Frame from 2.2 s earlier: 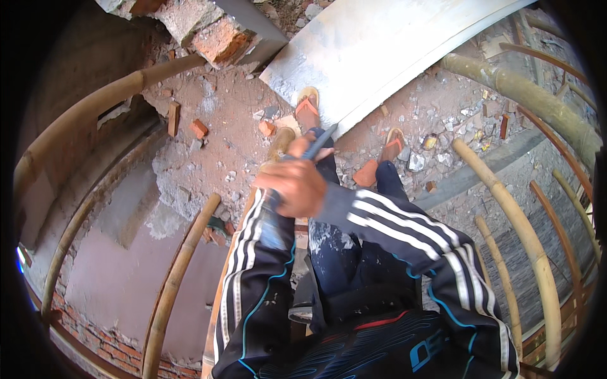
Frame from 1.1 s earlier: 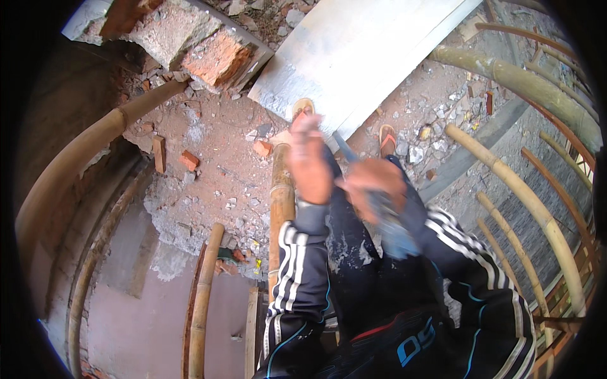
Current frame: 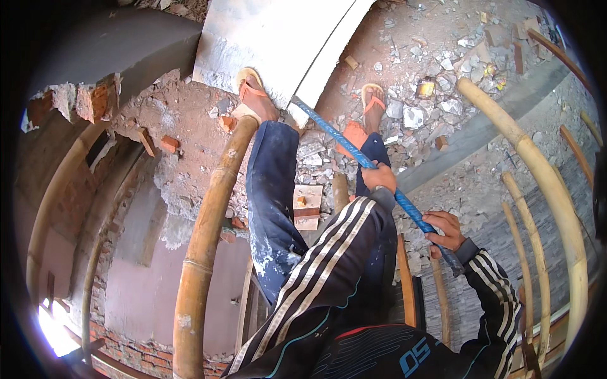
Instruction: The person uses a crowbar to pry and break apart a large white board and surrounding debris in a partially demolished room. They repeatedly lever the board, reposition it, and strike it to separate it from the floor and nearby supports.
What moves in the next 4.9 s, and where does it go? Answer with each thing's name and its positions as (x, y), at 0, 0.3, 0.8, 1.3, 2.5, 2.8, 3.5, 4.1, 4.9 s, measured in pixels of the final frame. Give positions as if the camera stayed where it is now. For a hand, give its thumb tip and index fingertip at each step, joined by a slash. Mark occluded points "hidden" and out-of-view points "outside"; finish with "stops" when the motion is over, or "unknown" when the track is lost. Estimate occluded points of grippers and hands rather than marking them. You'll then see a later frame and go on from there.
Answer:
blue crowbar: (372, 171) (373, 165) (357, 168) (313, 176) (151, 230) (195, 151) (383, 157) (397, 148) (388, 162)
left hand: (373, 162)/(371, 165) (376, 160)/(373, 161) (365, 159)/(367, 162) (335, 132)/(336, 135) (145, 170)/(195, 196) (256, 103)/(261, 119) (405, 176)/(403, 168) (420, 166)/(427, 158) (406, 162)/(396, 161)
right hand: (428, 245)/(428, 235) (429, 240)/(430, 230) (406, 267)/(408, 254) (337, 323)/(329, 319) unknown

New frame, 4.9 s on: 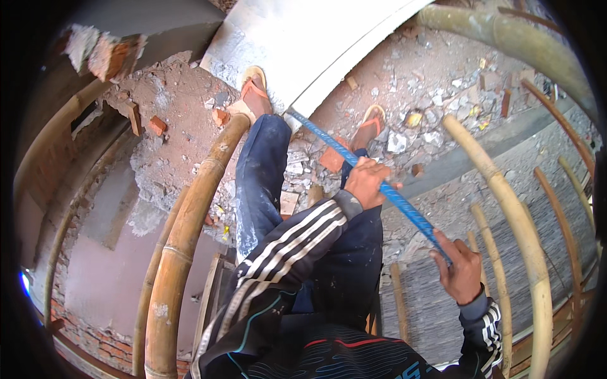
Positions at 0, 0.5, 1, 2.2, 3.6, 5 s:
blue crowbar: (377, 181) (337, 156) (339, 164) (385, 169) (417, 187) hidden
left hand: (392, 184)/(383, 181) (384, 135)/(359, 152) (389, 141)/(374, 153) (402, 189)/(409, 180) (433, 198)/(427, 198) unknown
right hand: (442, 254)/(438, 231) (474, 337)/(467, 266) (445, 350)/(436, 278) (451, 247)/(456, 235) (466, 290)/(472, 272) unknown

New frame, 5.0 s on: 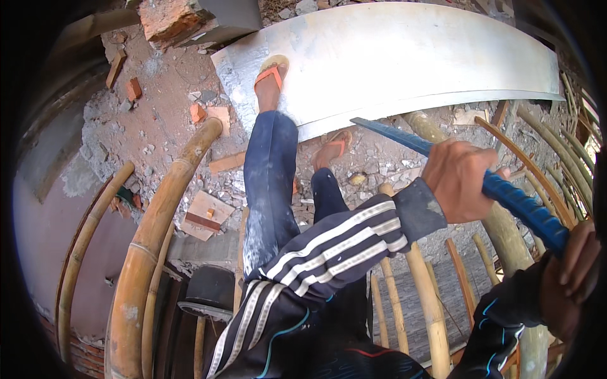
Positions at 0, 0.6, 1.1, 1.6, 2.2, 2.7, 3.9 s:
blue crowbar: (469, 173) (428, 202) (406, 219) (334, 127) (335, 185) (306, 35) (455, 285)
left hand: (500, 165)/(473, 170) (439, 192)/(422, 193) (419, 231)/(413, 228) (380, 159)/(373, 157) (333, 166)/(327, 154) (280, 195)/(269, 178) (250, 216)/(242, 209)

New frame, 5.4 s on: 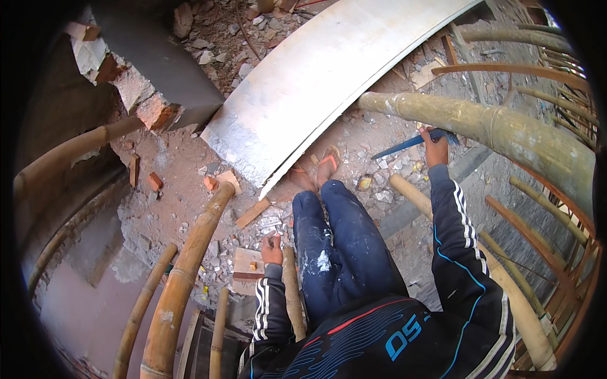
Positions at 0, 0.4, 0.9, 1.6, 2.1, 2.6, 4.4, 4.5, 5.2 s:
blue crowbar: (415, 141) (402, 133) stops
large white board: (327, 66) (327, 66) (334, 56) (333, 49) (319, 72) (327, 39) (367, 4) (365, 6) (325, 12)
left hand: (277, 235)/(274, 233) (298, 193)/(287, 186) (314, 165)/(304, 154) (299, 169)/(300, 160) (307, 173)/(309, 156) (301, 149)/(301, 139) (225, 99)/(215, 110) (224, 99)/(215, 110) (216, 98)/(207, 111)
right hand: (421, 129)/(426, 132) (404, 168)/(421, 163) (344, 123)/(358, 126) (351, 112)/(352, 112) (340, 125)/(328, 126) (365, 106)/(348, 101) (335, 90)/(315, 101) (331, 90)/(313, 102) (319, 85)/(300, 94)

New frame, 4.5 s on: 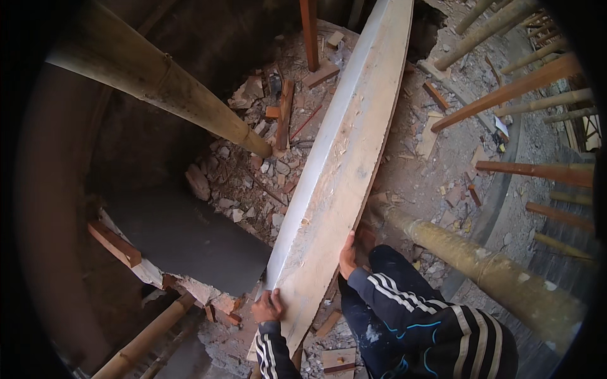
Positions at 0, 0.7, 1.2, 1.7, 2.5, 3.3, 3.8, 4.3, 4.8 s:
blue crowbar: (415, 248) (415, 248) (415, 248) (415, 248) hidden (428, 247) (429, 259) (406, 313) (368, 256)
large white board: (343, 159) (322, 184) (304, 186) (310, 176) (314, 167) (290, 203) (298, 204) (304, 204) (304, 204)
left hand: (275, 290)/(271, 297) (266, 280)/(262, 288) (259, 278)/(248, 271) (290, 270)/(254, 270) (284, 273)/(247, 269) (281, 266)/(243, 262) (286, 263)/(251, 261) (374, 302)/(362, 280) (372, 274)/(371, 278)
right hand: (350, 233)/(340, 239) (340, 236)/(327, 241) (319, 228)/(311, 236) (314, 237)/(314, 242) (342, 255)/(347, 252) (431, 259)/(440, 252) (428, 245)/(427, 244) (424, 289)/(415, 289) (366, 338)/(362, 270)

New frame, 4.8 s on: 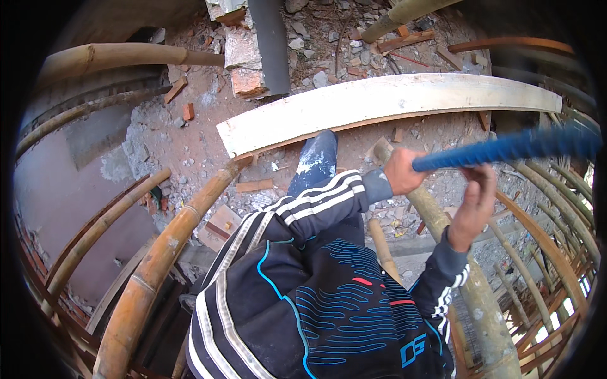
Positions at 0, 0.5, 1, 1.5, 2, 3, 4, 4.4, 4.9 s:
blue crowbar: (451, 158) (364, 71) (403, 52) (456, 59) (399, 13) (451, 126) (482, 177) (444, 222) (418, 219)
large white board: (389, 98) (389, 98) (389, 98) (389, 98) (389, 98) (385, 105) (410, 89) stops
left hand: (436, 169)/(423, 172) (397, 69)/(385, 109) (488, 49)/(480, 82) (424, 37)/(432, 39) (372, 24)/(382, 18) (300, 131)/(290, 123) (431, 159)/(432, 121) (431, 202)/(419, 196) (401, 187)/(392, 182)
right hand: (473, 183)/(478, 156) (428, 173)/(398, 164) (559, 181)/(553, 181) unknown

